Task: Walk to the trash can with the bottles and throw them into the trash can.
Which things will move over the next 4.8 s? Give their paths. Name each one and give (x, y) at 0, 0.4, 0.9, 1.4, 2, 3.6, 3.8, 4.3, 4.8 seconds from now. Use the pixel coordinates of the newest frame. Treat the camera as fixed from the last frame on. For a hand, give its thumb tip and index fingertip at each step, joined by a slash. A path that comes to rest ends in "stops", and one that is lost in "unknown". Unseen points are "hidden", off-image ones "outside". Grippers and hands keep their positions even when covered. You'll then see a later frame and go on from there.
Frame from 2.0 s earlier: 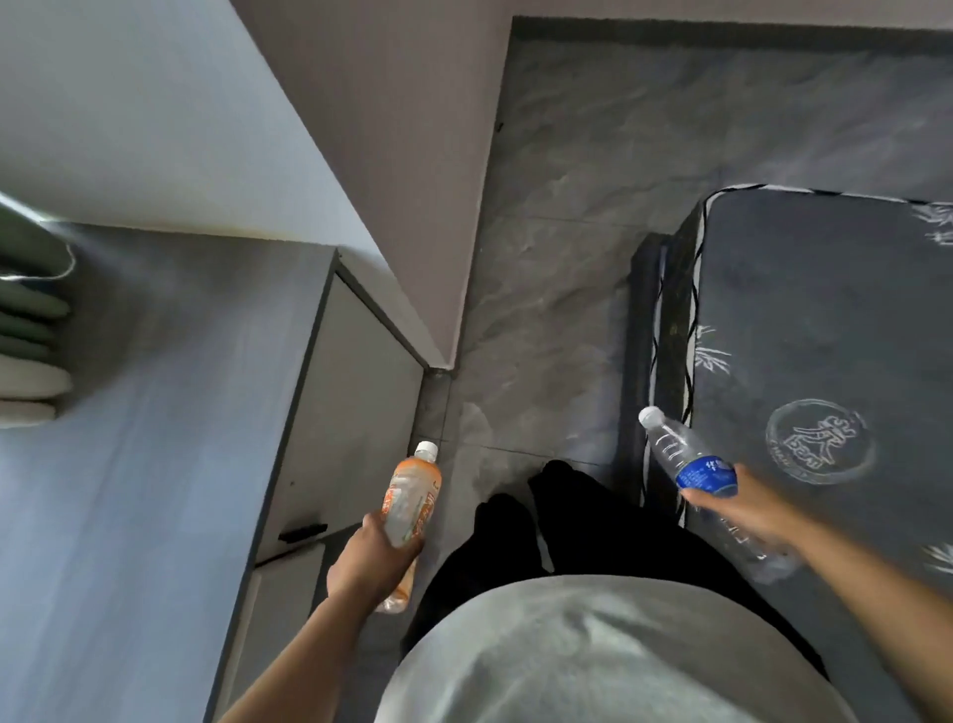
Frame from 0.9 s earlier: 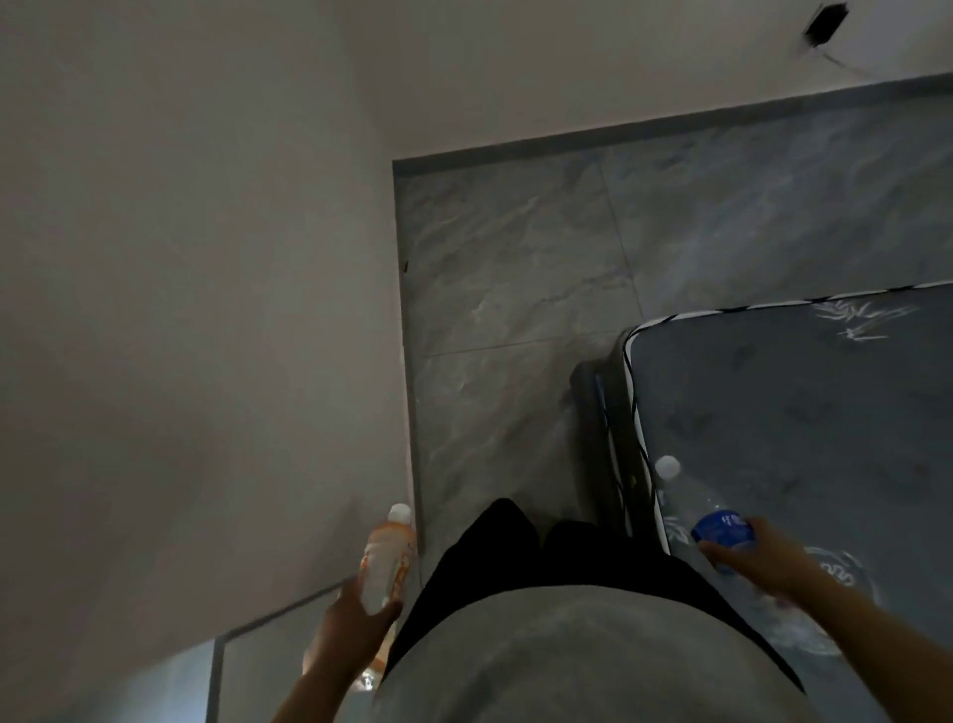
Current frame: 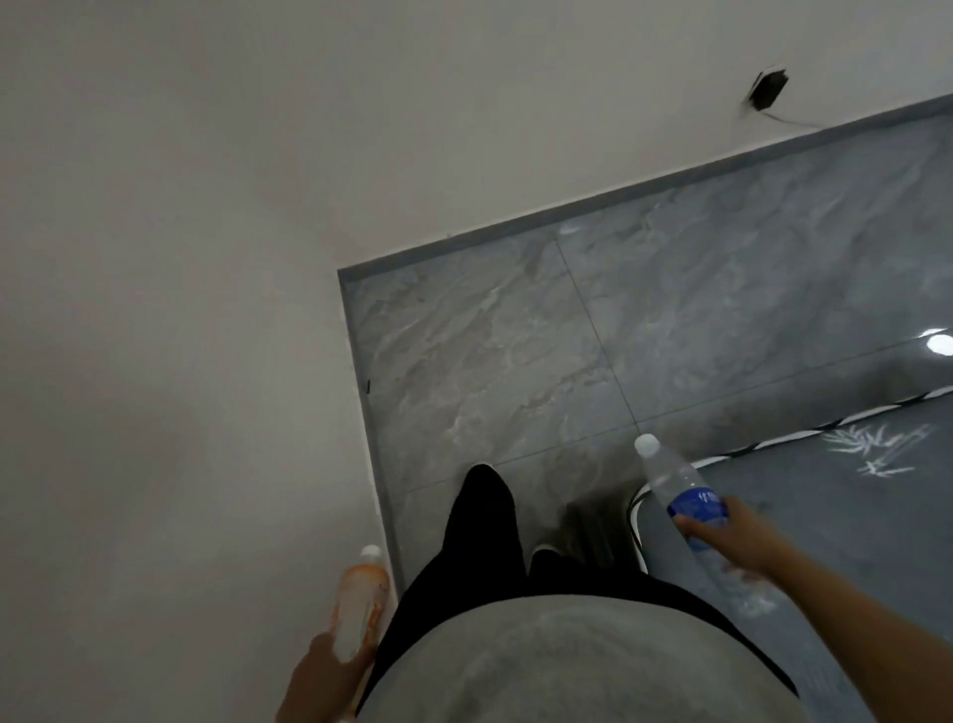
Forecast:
orange-label plastic bottle: (357, 626) (361, 416) (451, 259) (540, 141) (702, 91) hidden hidden hidden outside
clear bottle with blue label: (704, 523) (685, 501) (727, 375) (747, 306) (852, 279) hidden hidden hidden outside
left hand: (374, 616)/(353, 640) (375, 418)/(346, 422) (465, 260)/(450, 258) (561, 139)/(549, 147) (712, 93)/(691, 94) unknown
right hand: (672, 521)/(706, 509) (656, 498)/(684, 514) (701, 354)/(721, 384) (731, 279)/(755, 323) (846, 248)/(853, 300) unknown

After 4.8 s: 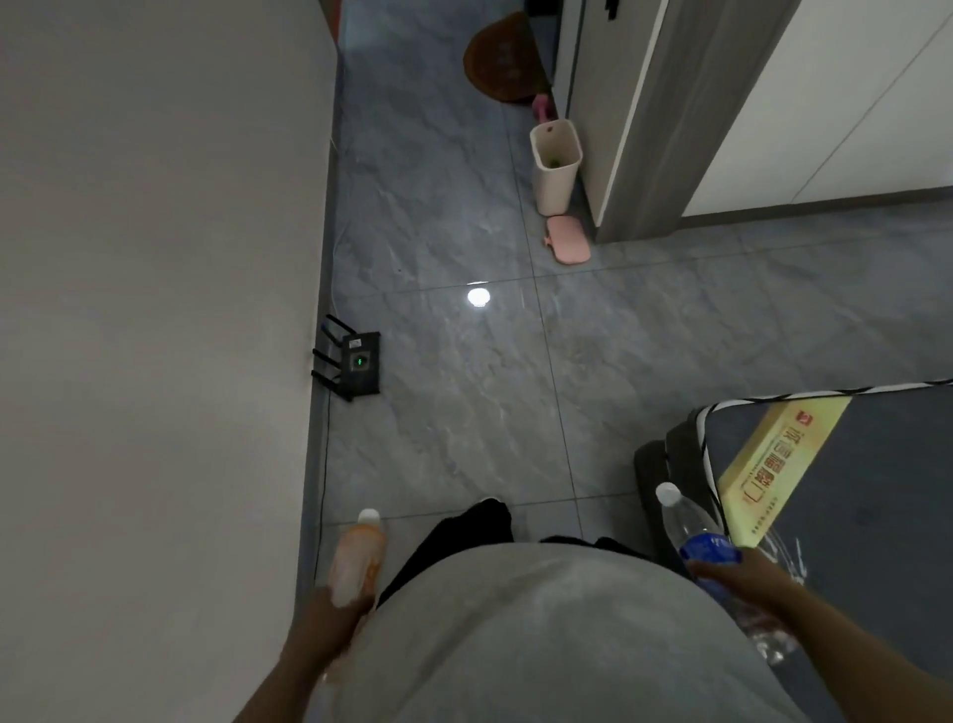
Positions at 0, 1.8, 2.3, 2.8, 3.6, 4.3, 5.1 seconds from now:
orange-label plastic bottle: (351, 587) (382, 175) (351, 126) (394, 61) (523, 105) (560, 176) (538, 173)
clear bottle with blue label: (721, 571) (595, 150) (544, 77) (513, 116) (531, 121) (542, 169) (550, 166)
left hand: (376, 597)/(354, 604) (399, 121)/(381, 136) (364, 74)/(347, 88) (406, 10)/(395, 19) (518, 69)/(529, 71) (552, 151)/(572, 150) (547, 138)/(558, 139)
right hand: (688, 568)/(722, 568) (574, 123)/(590, 138) (524, 49)/(538, 54) (498, 74)/(518, 99) (523, 82)/(542, 108) (535, 145)/(559, 150) (547, 149)/(563, 151)

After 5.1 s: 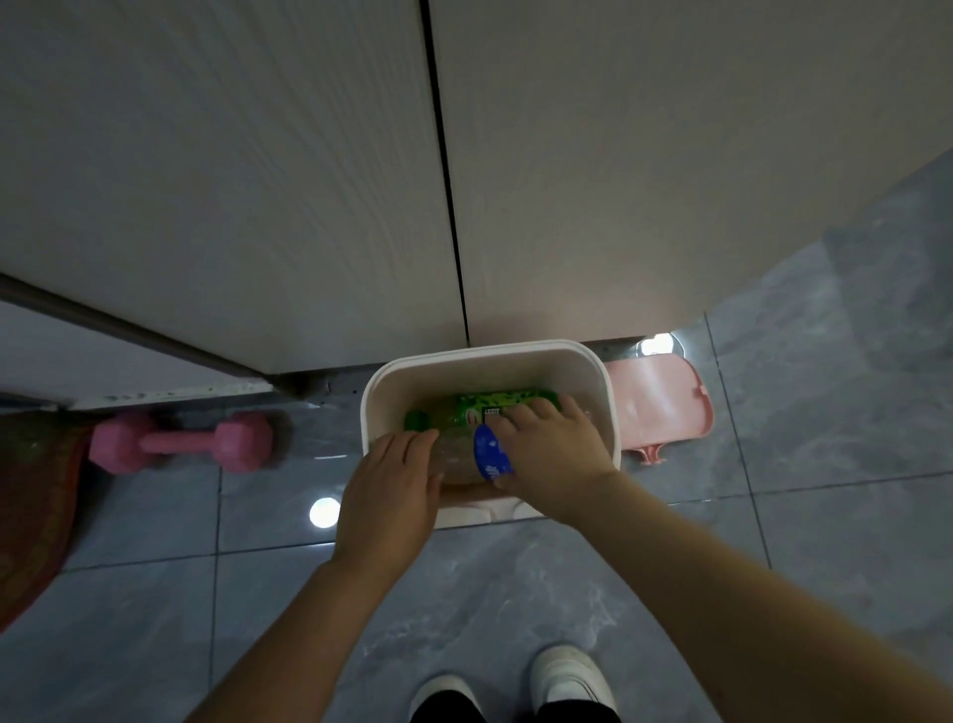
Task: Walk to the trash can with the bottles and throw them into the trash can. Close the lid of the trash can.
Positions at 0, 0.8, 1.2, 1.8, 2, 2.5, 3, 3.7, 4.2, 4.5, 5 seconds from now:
pink trash can lid: (652, 401) (652, 401) (652, 401) (655, 412) (668, 425) (738, 408) (807, 421) (513, 424) (501, 431) stops
left hand: (438, 465)/(432, 419) (441, 471)/(434, 454) (378, 430)/(362, 400) (362, 423)/(357, 390) (366, 426)/(366, 387) (365, 431)/(373, 398) (365, 431)/(377, 401) (364, 426)/(374, 394) (361, 427)/(375, 395) (370, 420)/(378, 394) (375, 428)/(386, 394)
right hand: (491, 468)/(483, 405) (656, 469)/(661, 467) (637, 458)/(641, 444) (635, 453)/(640, 439) (650, 456)/(648, 447) (705, 453)/(718, 463) (776, 503)/(793, 495) (518, 491)/(514, 475) (506, 495)/(507, 538) (505, 488)/(504, 526) (512, 490)/(511, 530)

